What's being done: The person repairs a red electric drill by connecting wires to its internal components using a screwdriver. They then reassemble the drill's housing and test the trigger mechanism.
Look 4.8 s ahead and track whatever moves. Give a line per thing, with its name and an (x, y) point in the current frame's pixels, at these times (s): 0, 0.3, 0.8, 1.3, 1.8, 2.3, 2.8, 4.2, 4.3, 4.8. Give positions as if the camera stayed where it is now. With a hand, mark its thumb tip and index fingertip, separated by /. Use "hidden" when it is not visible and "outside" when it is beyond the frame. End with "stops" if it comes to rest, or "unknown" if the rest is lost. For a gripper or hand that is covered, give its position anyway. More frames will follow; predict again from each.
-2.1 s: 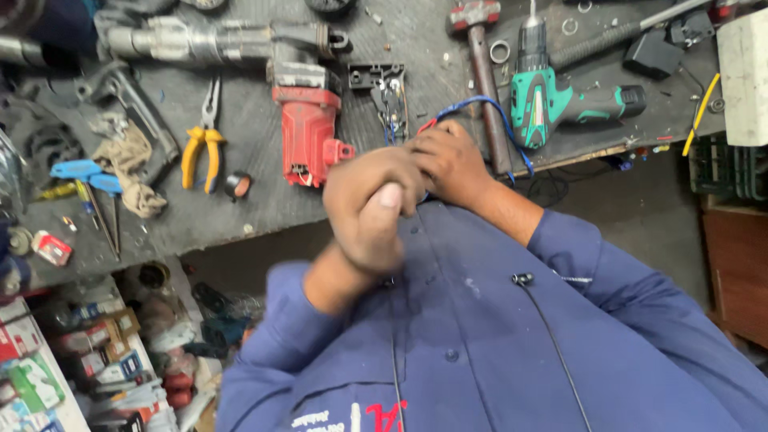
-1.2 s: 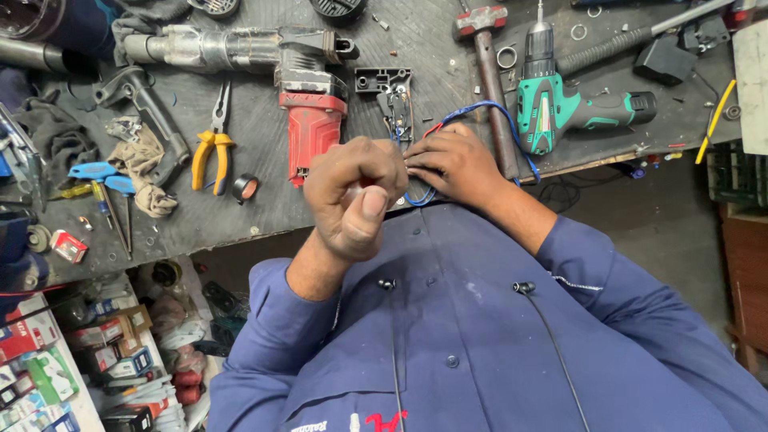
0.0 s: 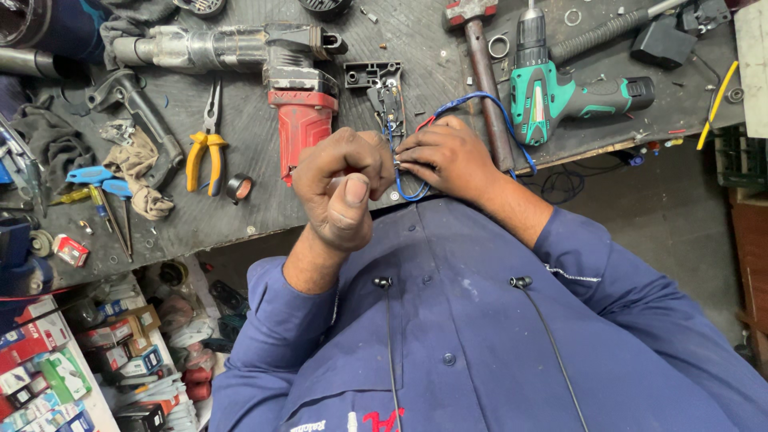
orange-handled screwdriver: hidden (372, 172) (395, 158) (420, 144) (422, 151) (424, 157) (426, 163) (416, 186) (412, 190) (445, 169)
black handle half with switch and wires: (388, 113) (388, 97) (391, 88) (402, 76) (407, 111) (409, 108) (389, 87) (418, 105) stops
left hand: (359, 184)/(367, 183) (385, 177)/(382, 160) (371, 157)/(377, 147) (448, 153)/(449, 136) (406, 176)/(421, 191) (449, 193)/(440, 199) (453, 187)/(449, 139) (418, 197)/(424, 190) (416, 198)/(425, 191) (415, 193)/(413, 170)
right hand: (404, 169)/(403, 161) (405, 169)/(407, 159) (413, 169)/(412, 157) (409, 159)/(414, 137) (417, 174)/(408, 157) (421, 166)/(413, 155) (412, 165)/(400, 122) (483, 178)/(471, 156) (472, 190)/(467, 165) (497, 187)/(495, 147)

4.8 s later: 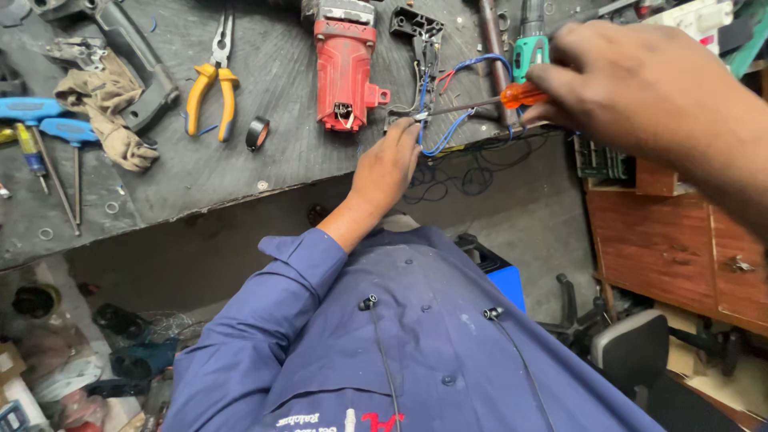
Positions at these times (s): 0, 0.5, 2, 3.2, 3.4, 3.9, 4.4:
orange-handled screwdriver: (502, 100) (535, 109) (527, 103) (532, 123) (524, 111) (520, 111) (528, 106)
left hand: (418, 152)/(418, 129) (411, 138)/(417, 128) (416, 137)/(423, 118) (415, 137)/(423, 118) (411, 138)/(421, 118) (411, 141)/(422, 120) (418, 130)/(408, 126)
right hand: (554, 109)/(553, 76) (567, 116)/(587, 112) (548, 109)/(574, 94) (547, 131)/(578, 138) (559, 129)/(578, 79) (541, 117)/(561, 106) (607, 112)/(576, 84)

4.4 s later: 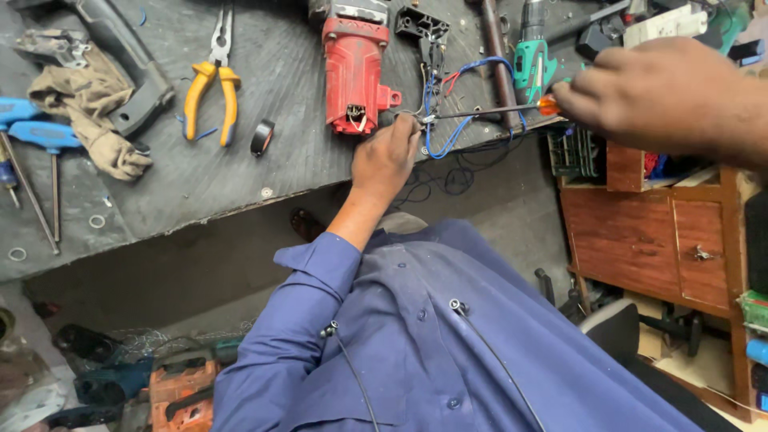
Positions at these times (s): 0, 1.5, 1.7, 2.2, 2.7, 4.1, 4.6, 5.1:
orange-handled screwdriver: (533, 107) (521, 102) (521, 114) (532, 123) (524, 184) (484, 122) hidden hidden
black handle half with switch and wires: (431, 66) (435, 68) (434, 67) (451, 78) (441, 84) stops
left hand: (420, 132)/(411, 127) (402, 154)/(405, 120) (402, 152)/(405, 119) (406, 155)/(410, 120) (430, 142)/(409, 126) (406, 137)/(403, 121) (404, 134)/(404, 113) (398, 149)/(408, 120)
right hand: (610, 113)/(580, 85) (538, 105)/(567, 90) (556, 131)/(558, 97) (545, 133)/(562, 124) (538, 205)/(545, 182) (521, 119)/(530, 104) unknown

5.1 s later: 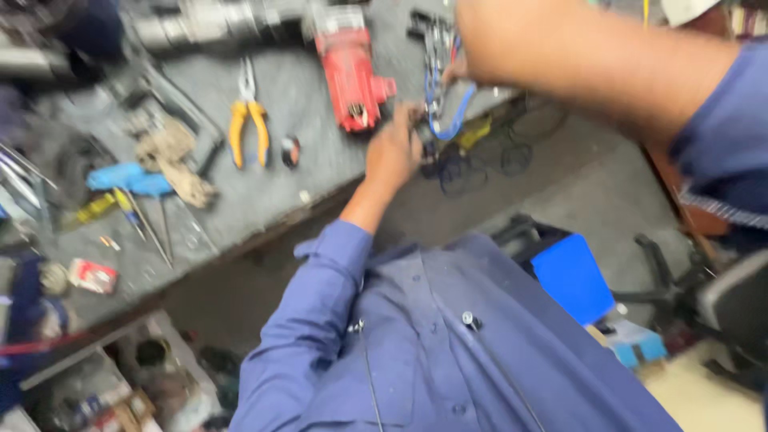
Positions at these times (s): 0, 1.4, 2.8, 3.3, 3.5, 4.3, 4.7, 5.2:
orange-handled screwdriver: hidden hidden hidden (431, 61) (413, 60) (240, 123) (215, 148) (215, 148)
black handle half with switch and wires: (436, 62) (430, 66) (428, 64) (426, 66) (429, 63) (435, 46) (431, 65) (438, 67)
left hand: (415, 131)/(417, 102) (439, 61)/(433, 89) (495, 15)/(487, 40) (419, 61)/(426, 82) (387, 77)/(394, 62) (260, 139)/(253, 108) (424, 153)/(419, 144) (432, 140)/(428, 150)
right hand: (431, 75)/(452, 24) (428, 121)/(427, 108) (434, 127)/(428, 108) (429, 127)/(428, 110) (430, 125)/(429, 106) (455, 73)/(463, 35) (443, 49)/(426, 61) (464, 60)/(429, 69)

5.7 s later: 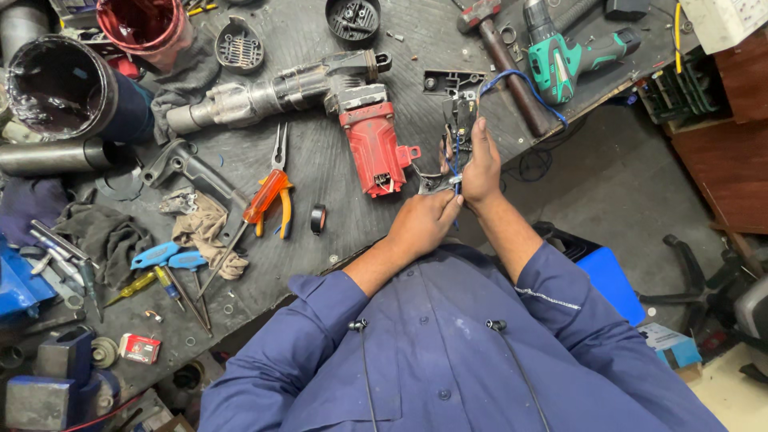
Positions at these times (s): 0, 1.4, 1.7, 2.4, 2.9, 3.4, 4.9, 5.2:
black handle half with switch and wires: (460, 130) (459, 137) (458, 138) (452, 145) (441, 147) (441, 148) (440, 158) (439, 159)
left hand: (460, 201)/(450, 210) (451, 199)/(451, 219) (447, 176)/(434, 168) (441, 170)/(436, 117) (443, 157)/(424, 108) (445, 157)/(430, 106) (446, 163)/(433, 125) (445, 164)/(435, 120)
right hand: (484, 120)/(451, 132) (476, 135)/(452, 138) (475, 144)/(451, 146) (468, 146)/(448, 140) (442, 174)/(443, 135) (444, 171)/(441, 136) (452, 178)/(447, 142) (450, 181)/(442, 154)

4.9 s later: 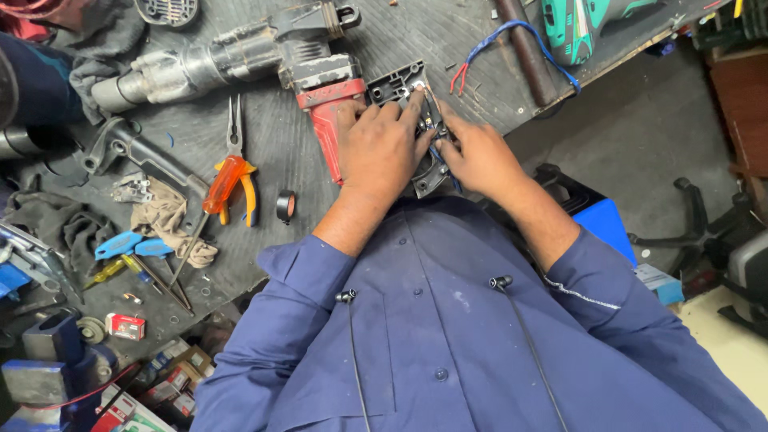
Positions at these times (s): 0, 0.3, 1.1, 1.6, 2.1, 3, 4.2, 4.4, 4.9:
black handle half with switch and wires: (426, 125) (425, 124) (419, 124) (421, 120) (422, 120) (426, 82) (410, 64) (402, 63) (401, 65)
left hand: (431, 134)/(417, 88) (431, 134)/(419, 80) (421, 137)/(416, 80) (422, 128)/(415, 71) (415, 178)/(408, 149) (412, 167)/(399, 153) (373, 157)/(359, 112) (371, 157)/(357, 109) (372, 154)/(330, 99)
right hand: (440, 146)/(436, 102) (439, 148)/(431, 114) (433, 147)/(426, 105) (430, 138)/(419, 101) (450, 134)/(446, 116) (443, 128)/(432, 107) (420, 109)/(413, 88) (419, 111)/(411, 85) (420, 110)/(407, 87)

